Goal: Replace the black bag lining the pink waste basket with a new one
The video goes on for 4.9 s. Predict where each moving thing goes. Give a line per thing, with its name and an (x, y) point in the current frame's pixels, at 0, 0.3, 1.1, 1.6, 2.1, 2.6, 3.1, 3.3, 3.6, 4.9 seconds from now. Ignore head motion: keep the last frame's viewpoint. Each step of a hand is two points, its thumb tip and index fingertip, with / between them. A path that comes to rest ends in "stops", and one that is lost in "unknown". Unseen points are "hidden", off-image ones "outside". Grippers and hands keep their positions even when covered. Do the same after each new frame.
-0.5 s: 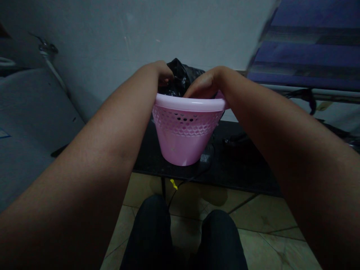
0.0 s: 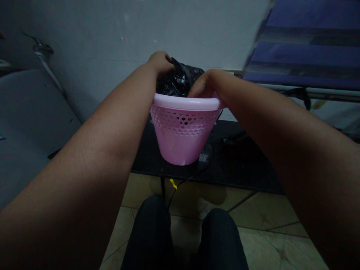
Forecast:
left hand: (186, 73)/(176, 68) (185, 83)/(176, 78) (187, 83)/(179, 78) (174, 72)/(170, 68) (171, 72)/(171, 73) (170, 73)/(169, 67) (178, 78)/(170, 77) (180, 77)/(172, 76) (172, 72)/(172, 71) (171, 69)/(168, 68)
right hand: (185, 110)/(195, 110) (181, 86)/(176, 93) (186, 80)/(186, 82) (184, 85)/(184, 86) (184, 81)/(182, 87) (184, 86)/(182, 94) (185, 90)/(182, 96) (187, 75)/(184, 80) (191, 71)/(188, 69) (193, 78)/(192, 79)

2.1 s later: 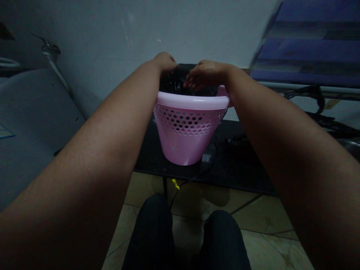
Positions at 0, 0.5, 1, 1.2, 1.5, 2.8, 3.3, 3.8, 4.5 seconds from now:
black plastic trash bag: (181, 84) (180, 82) (181, 82) (186, 84) (187, 81) (185, 81) (185, 80) (185, 79) (196, 84)
left hand: (174, 70)/(175, 72) (174, 71)/(173, 65) (182, 77)/(174, 76) (183, 76)/(176, 75) (176, 71)/(176, 69) (175, 67)/(172, 67) unknown
right hand: (188, 80)/(186, 85) (188, 85)/(186, 93) (189, 89)/(186, 95) (191, 74)/(188, 79) (195, 69)/(192, 67) (198, 77)/(196, 77) unknown

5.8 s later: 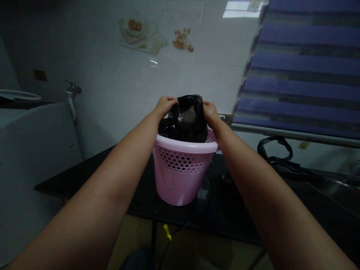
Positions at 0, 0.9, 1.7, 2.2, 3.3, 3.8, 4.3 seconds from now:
left hand: (177, 103)/(178, 102) (173, 97)/(175, 93) (171, 91)/(171, 90) (173, 99)/(174, 90) (166, 113)/(170, 111) (165, 113)/(171, 107) (163, 111)/(168, 102)

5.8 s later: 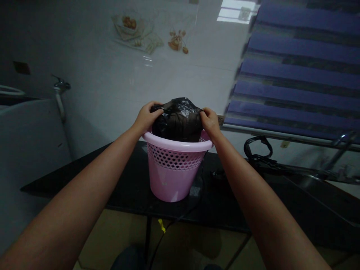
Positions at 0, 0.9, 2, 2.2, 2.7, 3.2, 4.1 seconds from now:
black plastic trash bag: (178, 121) (180, 122) (181, 131) (182, 131) (181, 130) (182, 131) (179, 134)
left hand: (162, 111)/(163, 106) (159, 107)/(158, 104) (159, 129)/(161, 123) (156, 132)/(160, 129) (156, 136)/(156, 132) (153, 140)/(156, 133) (148, 147)/(155, 143)
right hand: (200, 111)/(198, 116) (203, 119)/(203, 116) (210, 136)/(208, 134) (211, 137)/(208, 136) (212, 141)/(209, 140) (216, 144)/(213, 144) (215, 153)/(214, 153)

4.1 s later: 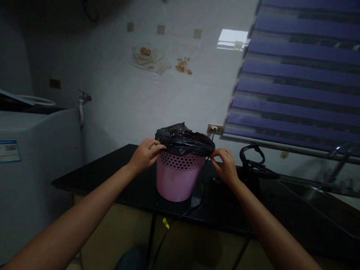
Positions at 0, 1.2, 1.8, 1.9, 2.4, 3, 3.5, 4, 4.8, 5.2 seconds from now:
black plastic trash bag: (183, 141) (183, 147) (184, 147) (184, 147) (182, 147) (181, 146) (185, 146) (183, 147) stops
left hand: (159, 150)/(165, 147) (157, 157)/(160, 157) (155, 133)/(152, 135) (156, 131)/(154, 135) (153, 140)/(151, 139) (149, 140)/(148, 140) (174, 145)/(174, 139) (176, 150)/(175, 146) stops
right hand: (212, 157)/(212, 157) (212, 162)/(211, 161) (214, 139)/(214, 143) (211, 140)/(212, 143) (212, 146)/(214, 146) (215, 147)/(216, 148) (206, 146)/(206, 142) (201, 154)/(202, 147) (195, 171)/(192, 164) (195, 176)/(191, 174)

